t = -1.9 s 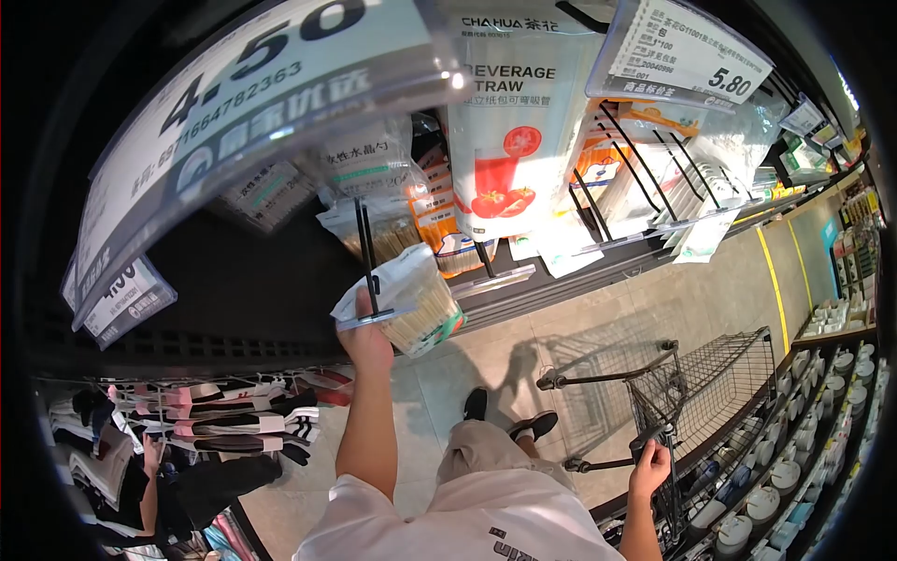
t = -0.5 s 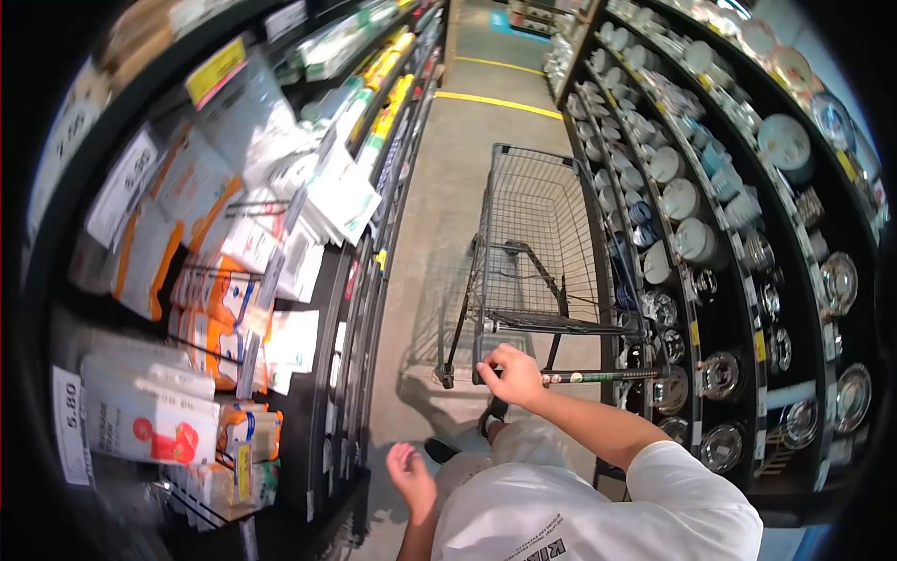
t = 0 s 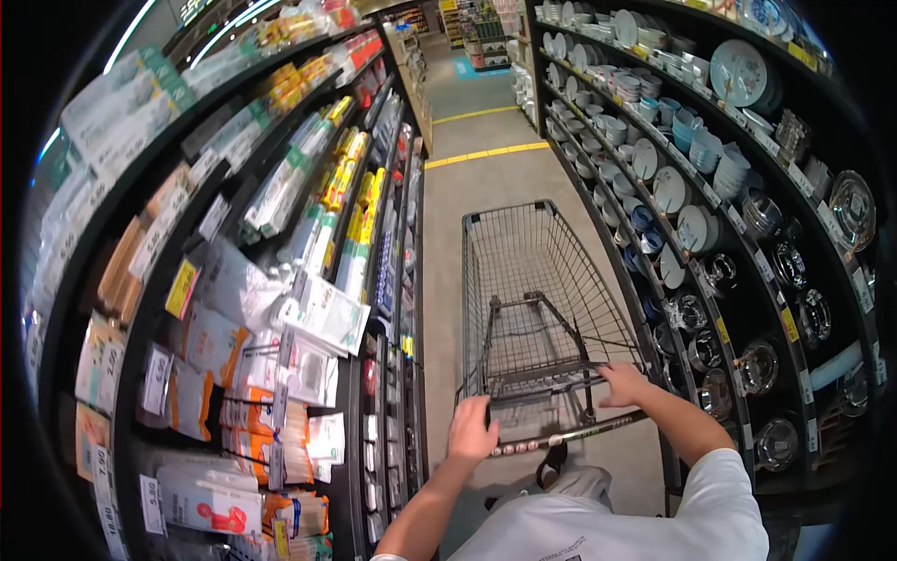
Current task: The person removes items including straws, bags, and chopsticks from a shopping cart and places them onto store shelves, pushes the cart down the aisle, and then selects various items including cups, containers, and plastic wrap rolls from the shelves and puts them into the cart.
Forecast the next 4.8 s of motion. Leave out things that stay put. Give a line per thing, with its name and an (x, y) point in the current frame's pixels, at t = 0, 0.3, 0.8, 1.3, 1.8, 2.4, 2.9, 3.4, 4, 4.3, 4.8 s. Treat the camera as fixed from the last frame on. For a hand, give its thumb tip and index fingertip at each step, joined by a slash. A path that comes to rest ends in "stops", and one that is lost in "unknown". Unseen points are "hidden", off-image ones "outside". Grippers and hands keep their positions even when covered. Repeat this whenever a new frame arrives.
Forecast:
black wire shopping cart: (535, 323) (541, 304) (533, 284) (515, 254) (507, 216) (511, 177) (511, 150) (487, 132) (468, 118) (463, 109) (460, 96)
left hand: (495, 421)/(486, 398) (500, 411)/(494, 394) (491, 395)/(489, 384) (485, 357)/(483, 357) (476, 297)/(475, 295) (474, 242)/(473, 235) (477, 202)/(471, 199) (461, 171)/(457, 169) (449, 145)/(447, 144) (446, 135)/(444, 135) (442, 120)/(440, 119)
right hand: (604, 399)/(601, 373) (616, 385)/(608, 376) (608, 363)/(596, 355) (597, 329)/(587, 325) (580, 278)/(572, 279) (564, 223)/(561, 221) (551, 187)/(555, 192) (528, 160)/(533, 164) (507, 139)/(513, 141) (501, 125)/(505, 129) (490, 109)/(495, 112)

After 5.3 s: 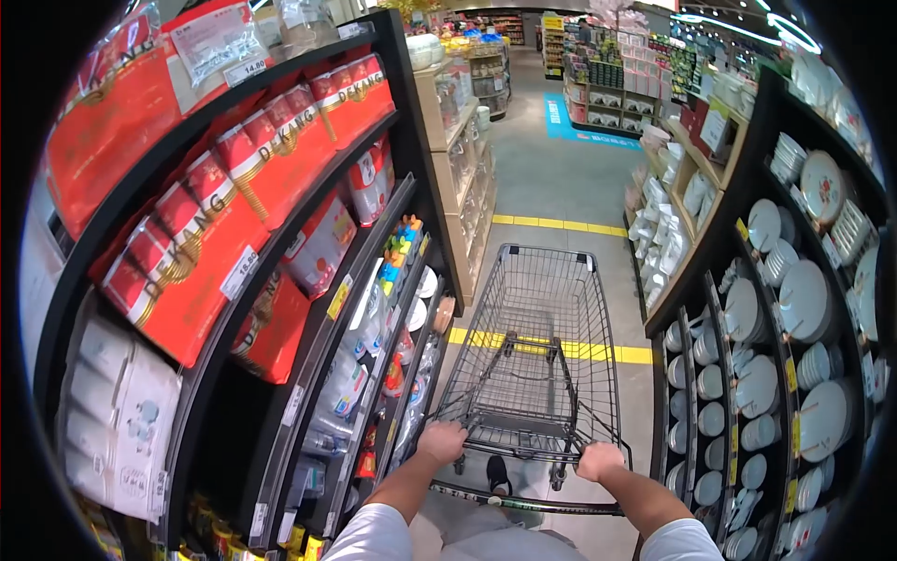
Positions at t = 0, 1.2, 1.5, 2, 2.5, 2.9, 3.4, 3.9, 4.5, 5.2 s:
black wire shopping cart: (533, 358) (529, 237) (532, 213) (530, 193) (523, 179) (516, 173) stops
left hand: (462, 447)/(460, 438) (477, 298)/(477, 291) (483, 265)/(483, 264) (491, 238)/(490, 235) (492, 218)/(491, 219) (493, 208)/(491, 211) stops
right hand: (579, 468)/(589, 462) (577, 311)/(580, 312) (577, 279)/(581, 283) (575, 249)/(579, 254) (565, 226)/(574, 228) (560, 212)/(569, 216) (555, 207)/(561, 211) (560, 213)/(566, 214) (564, 210)/(568, 210) (436, 100)/(428, 93)

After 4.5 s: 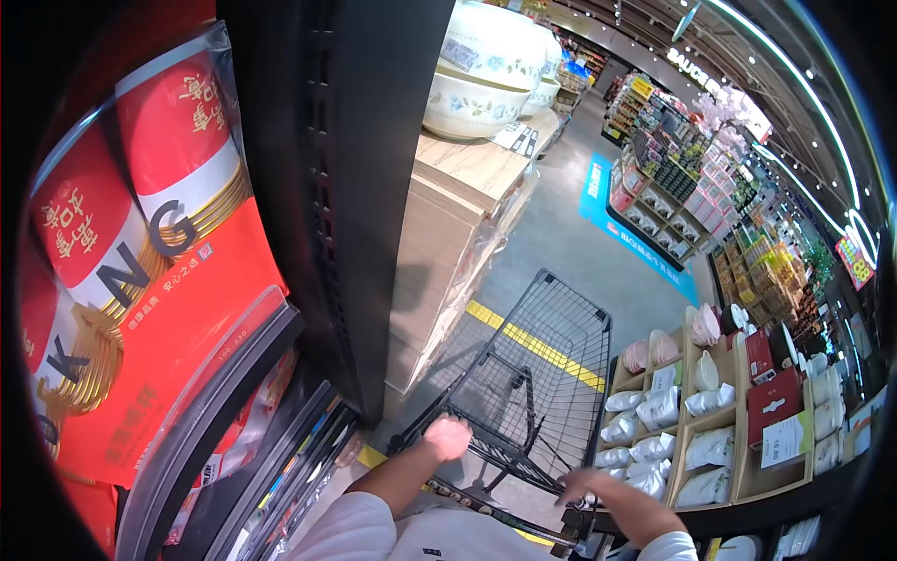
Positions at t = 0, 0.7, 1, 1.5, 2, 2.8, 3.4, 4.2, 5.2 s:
black wire shopping cart: (533, 386) (524, 393) (523, 403) (533, 396) (555, 389) (544, 399) (538, 458) (534, 458) (503, 444)
plastic-wrapped glass bottle with brown lid: hidden (471, 266) (483, 276) (580, 345) (561, 419) (542, 440) (557, 468) (525, 472) (525, 472)
left hand: (460, 444)/(459, 438) (461, 446)/(459, 442) (462, 444)/(460, 441) (462, 446)/(462, 439) (470, 451)/(469, 445) (489, 473)/(488, 465) (490, 530)/(493, 516) outside (292, 484)/(280, 468)
right hand: (555, 507)/(561, 481) (456, 266)/(444, 228) (477, 307)/(478, 247) (617, 354)/(636, 315) (567, 422)/(586, 406) (551, 442)/(562, 435) (568, 477)/(574, 470) (522, 541)/(552, 514) (504, 537)/(533, 516)

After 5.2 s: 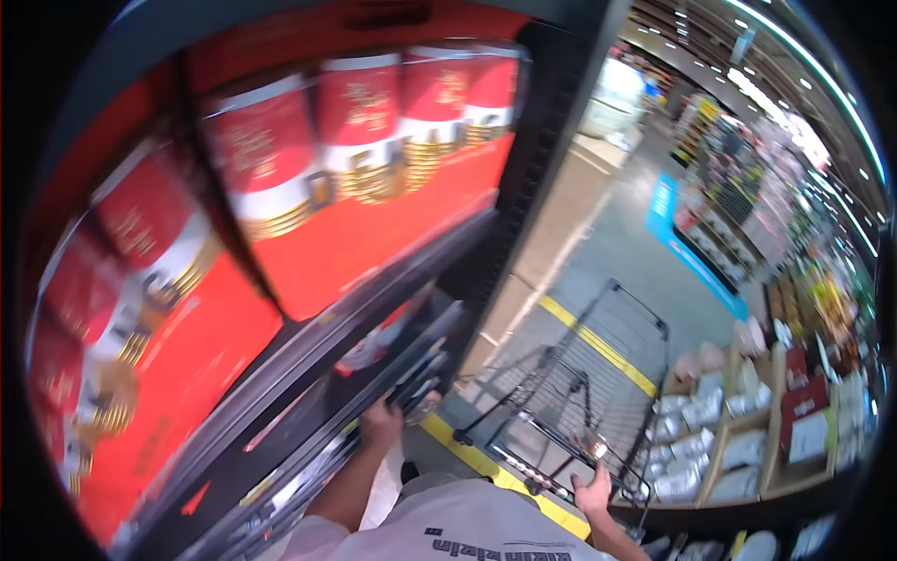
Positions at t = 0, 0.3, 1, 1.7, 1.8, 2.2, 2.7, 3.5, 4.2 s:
container set with green, blue and orange lids: (372, 402) (372, 402) (372, 402) (374, 407) (374, 406) (381, 409) (396, 413) (505, 437) (620, 420)
left hand: (395, 405)/(385, 391) (378, 404)/(368, 397) (366, 407)/(352, 399) (366, 414)/(355, 407) (369, 414)/(356, 404) (376, 418)/(359, 397) (391, 437)/(375, 409) (493, 463)/(484, 439) (610, 428)/(623, 398)
right hand: (574, 478)/(600, 461) (569, 475)/(595, 461) (558, 462)/(586, 447) (556, 465)/(585, 449) (557, 464)/(586, 448) (557, 464)/(586, 446) (558, 463)/(585, 446) (568, 456)/(587, 412) (630, 434)/(624, 413)

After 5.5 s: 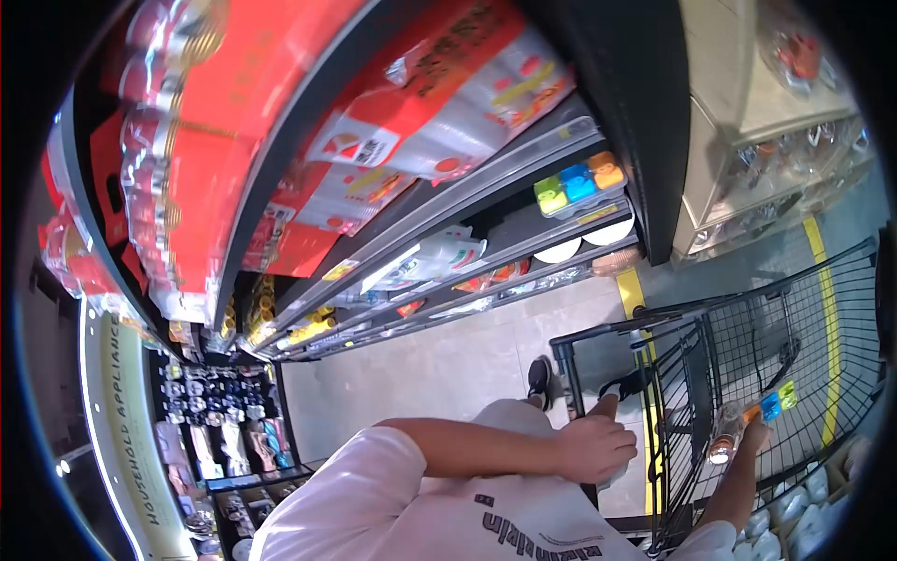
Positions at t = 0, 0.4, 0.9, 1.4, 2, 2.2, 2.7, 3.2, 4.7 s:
black wire shopping cart: (750, 379) (741, 389) (721, 400) (725, 408) outside outside (819, 378) (796, 348) (704, 453)
red and clear bag of plastic cups: (442, 98) (442, 98) (438, 118) (472, 160) (671, 375) (761, 414) (782, 356) (745, 341) (760, 351)
red DEKANG paper cup pack: (224, 63) (224, 63) (224, 63) (224, 63) (224, 63) (224, 63) (224, 63) (224, 63) (164, 46)
left hand: (616, 464)/(623, 454) (589, 459)/(600, 457) (389, 163)/(360, 142) (386, 206)/(348, 171) (450, 428)/(494, 305) (674, 416)/(711, 319) (605, 408)/(620, 405) (597, 411)/(617, 407) (150, 139)/(123, 141)
right hand: (759, 407)/(765, 428) (734, 445)/(741, 443) (582, 484)/(587, 483) (586, 483)/(589, 481) outside/(718, 545) (717, 542)/(761, 505) (781, 377)/(795, 387) (737, 374)/(747, 385) (587, 436)/(600, 438)

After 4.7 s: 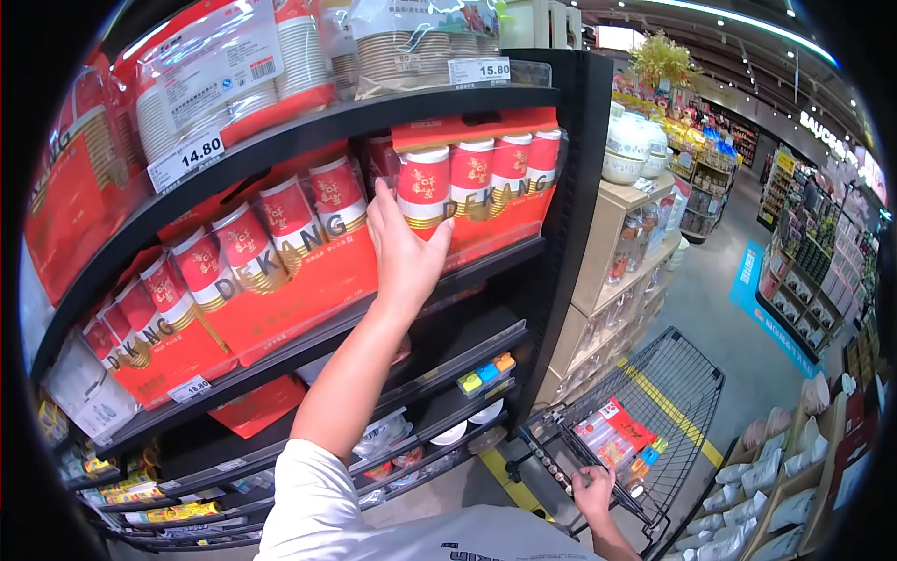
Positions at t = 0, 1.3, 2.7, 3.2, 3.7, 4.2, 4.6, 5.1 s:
black wire shopping cart: (638, 421) (637, 437) (637, 437) (620, 437) (623, 435) (646, 447) stops
red DEKANG paper cup pack: (474, 189) (634, 367) (608, 432) (595, 443) stops
white and clear bag of disposable tableware: (381, 435) (381, 435) (381, 435) (377, 440) (393, 452) (453, 465) (603, 447) (591, 454)
left hand: (446, 225)/(378, 182) (640, 375)/(621, 330) (396, 490)/(370, 482) (356, 446)/(357, 449) (374, 467)/(362, 446) (406, 454)/(400, 455) (537, 467)/(535, 431) (410, 559)/(396, 546)
right hand: (575, 475)/(581, 474) (656, 438)/(665, 412) (608, 465)/(610, 465) (578, 474)/(585, 466) (570, 491)/(570, 493) (516, 516)/(559, 471) (612, 484)/(618, 472) (589, 469)/(589, 472)

